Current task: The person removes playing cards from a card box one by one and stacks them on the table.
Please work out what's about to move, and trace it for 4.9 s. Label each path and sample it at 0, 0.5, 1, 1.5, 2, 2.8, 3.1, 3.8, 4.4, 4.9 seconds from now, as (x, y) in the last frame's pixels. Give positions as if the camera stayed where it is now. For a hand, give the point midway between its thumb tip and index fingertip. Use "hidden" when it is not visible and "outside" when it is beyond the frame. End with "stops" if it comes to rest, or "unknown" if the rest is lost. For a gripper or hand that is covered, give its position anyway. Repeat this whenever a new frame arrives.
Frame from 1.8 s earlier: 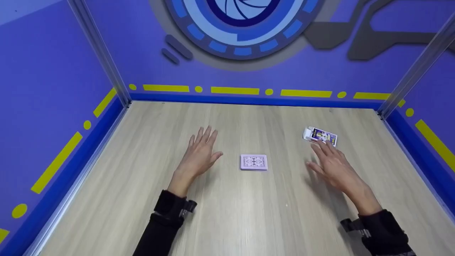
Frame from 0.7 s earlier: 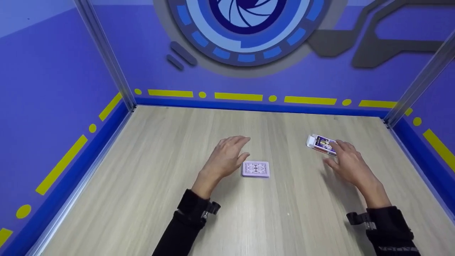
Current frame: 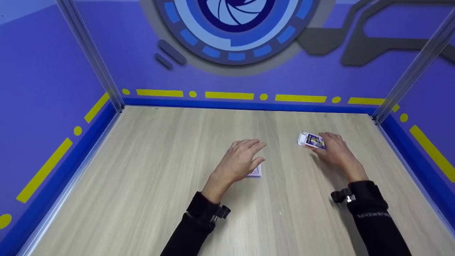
purple and white card box: (314, 142) (312, 140) (305, 142) (290, 146) (287, 151) (285, 152) (284, 152) (283, 155) (285, 154) (287, 153)
left hand: (266, 155) (279, 160) (276, 160) (271, 157) (275, 151) (273, 150) (273, 149) (270, 152) (263, 149) (257, 144)
right hand: (318, 144) (314, 143) (310, 146) (293, 151) (287, 156) stops

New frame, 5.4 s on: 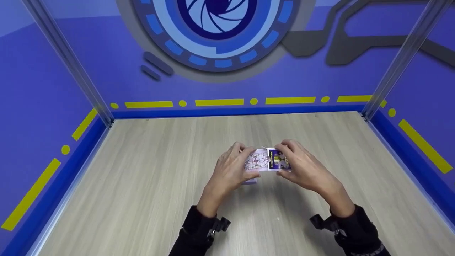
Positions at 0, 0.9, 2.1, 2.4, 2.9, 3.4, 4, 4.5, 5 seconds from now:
purple and white card box: (279, 159) (288, 154) (286, 156) (286, 156) (277, 158) (271, 161) (269, 162) (273, 160) (275, 160)
pink-backed playing card: (256, 159) (248, 169) (251, 173) stops
left hand: (260, 163) (244, 174) (246, 175) (248, 162) (262, 157) (260, 160) (258, 161) (253, 156) (259, 165)
right hand: (278, 163) (289, 158) (288, 160) (288, 161) (279, 162) (272, 164) (270, 165) (273, 163) (275, 163)

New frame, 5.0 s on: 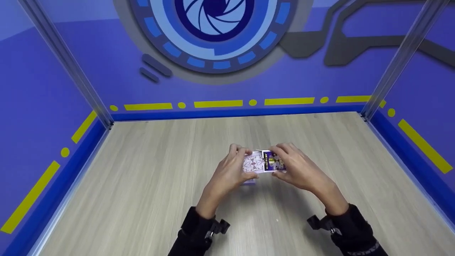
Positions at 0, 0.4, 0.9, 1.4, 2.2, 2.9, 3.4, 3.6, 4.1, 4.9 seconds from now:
purple and white card box: (274, 161) (275, 160) (287, 150) (291, 149) (288, 151) (287, 152) (285, 151) (281, 152) (272, 158) (267, 164)
pink-backed playing card: (252, 161) (254, 161) (237, 158) (243, 167) (247, 174) (247, 176) stops
left hand: (258, 166) (254, 164) (237, 160) (241, 169) (245, 177) (245, 178) (247, 155) (253, 155) (259, 159) (257, 163)
right hand: (273, 164) (275, 162) (290, 154) (293, 153) (290, 155) (289, 156) (288, 155) (285, 156) (274, 161) (270, 167)

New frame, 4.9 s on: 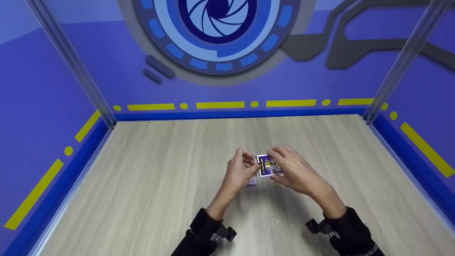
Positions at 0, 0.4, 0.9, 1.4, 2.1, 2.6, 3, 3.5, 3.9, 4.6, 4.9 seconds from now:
purple and white card box: (267, 165) (269, 164) (269, 164) (271, 162) (273, 161) (282, 153) stops
pink-backed playing card: hidden (254, 164) (254, 163) (250, 161) (251, 161) (241, 159) (246, 168) (247, 173) (248, 174) (248, 176) (250, 179)
left hand: (258, 164) (253, 160) (252, 158) (250, 160) (252, 164) (241, 162) (244, 172) (244, 178) (246, 180) (246, 181) (246, 170)
right hand: (271, 168) (271, 167) (270, 167) (272, 166) (274, 164) (285, 157) stops

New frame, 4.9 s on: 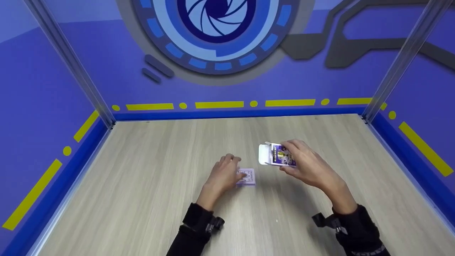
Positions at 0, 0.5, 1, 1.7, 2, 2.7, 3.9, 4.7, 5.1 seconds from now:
purple and white card box: (280, 155) (275, 157) (268, 162) (266, 164) (265, 164) (268, 163) (270, 161) (278, 155) (277, 156)
pink-backed playing card: hidden hidden hidden hidden hidden (251, 164) (250, 163) (239, 158) (243, 164)
left hand: (245, 169) (255, 156) (257, 161) (256, 163) (255, 164) (251, 158) (254, 166) (238, 160) (243, 167)
right hand: (283, 159) (278, 161) (271, 165) (269, 168) (268, 168) (270, 167) (272, 166) (280, 159) (280, 160)

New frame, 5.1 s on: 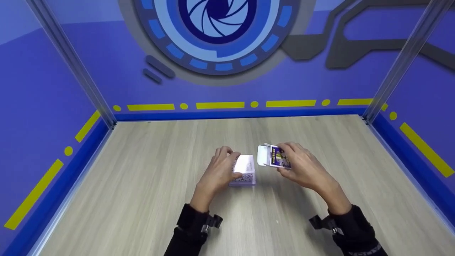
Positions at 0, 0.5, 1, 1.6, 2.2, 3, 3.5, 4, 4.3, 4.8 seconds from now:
purple and white card box: (278, 156) (278, 157) (277, 158) (277, 158) (277, 158) (268, 161) (266, 164) (265, 165) (268, 163) (271, 160)
pink-backed playing card: (244, 164) (246, 171) (248, 175) (247, 176) (250, 179) stops
left hand: (243, 167) (244, 174) (246, 179) (245, 179) (243, 167) (256, 161) (256, 162) (254, 162) (252, 158) (248, 156)
right hand: (281, 160) (280, 161) (280, 162) (279, 162) (279, 162) (270, 165) (267, 167) (267, 168) (268, 166) (272, 164)

